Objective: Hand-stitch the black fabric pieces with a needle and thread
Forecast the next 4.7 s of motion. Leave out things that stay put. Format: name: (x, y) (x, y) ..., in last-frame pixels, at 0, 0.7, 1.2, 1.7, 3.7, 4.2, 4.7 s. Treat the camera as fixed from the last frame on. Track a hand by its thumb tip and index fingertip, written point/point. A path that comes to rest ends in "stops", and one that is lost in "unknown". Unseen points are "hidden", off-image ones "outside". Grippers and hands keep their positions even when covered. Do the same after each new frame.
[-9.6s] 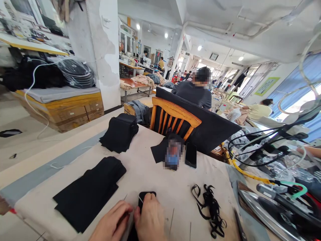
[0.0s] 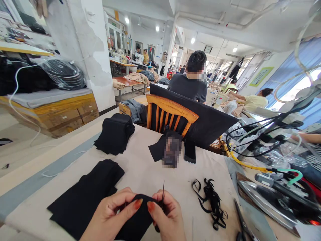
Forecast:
black fabric piece: (138, 216) (141, 214) (146, 212) (134, 224) hidden hidden (143, 218)
thin metal needle tool with dark handle: (162, 195) (165, 202) (169, 202) (160, 207) hidden hidden (167, 212)
left hand: (143, 200)/(137, 218) (139, 194)/(139, 201) (144, 197)/(146, 194) (137, 210)/(141, 210) unknown
right hand: (151, 200)/(151, 207) (150, 203)/(150, 210) (159, 197)/(157, 204) (161, 207)/(151, 215) unknown

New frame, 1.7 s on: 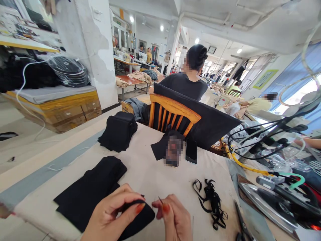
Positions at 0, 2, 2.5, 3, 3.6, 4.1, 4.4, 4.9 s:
black fabric piece: (138, 218) hidden hidden (146, 213) (156, 203) (154, 210) stops
thin metal needle tool with dark handle: (162, 204) hidden hidden (169, 208) (175, 202) (175, 198) (176, 198) (179, 197)

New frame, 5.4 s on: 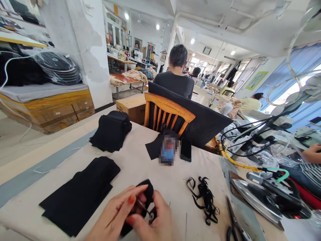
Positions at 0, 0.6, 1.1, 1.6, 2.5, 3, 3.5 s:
black fabric piece: (140, 203) (138, 213) (134, 214) (141, 213) (142, 207) stops
thin metal needle tool with dark handle: (144, 208) (162, 199) (161, 201) (164, 198) (160, 199) (157, 200) (158, 203)
left hand: (137, 193)/(144, 193) (141, 197)/(139, 205) (138, 195)/(134, 204) (140, 198)/(140, 210) (142, 205)/(141, 213) (135, 206)/(136, 199) (130, 203)/(131, 193)
right hand: (138, 207)/(141, 199) (153, 192)/(148, 198) (153, 193)/(149, 210) (155, 190)/(152, 205) (152, 193)/(149, 198) (146, 204)/(144, 196) (145, 205)/(145, 203)

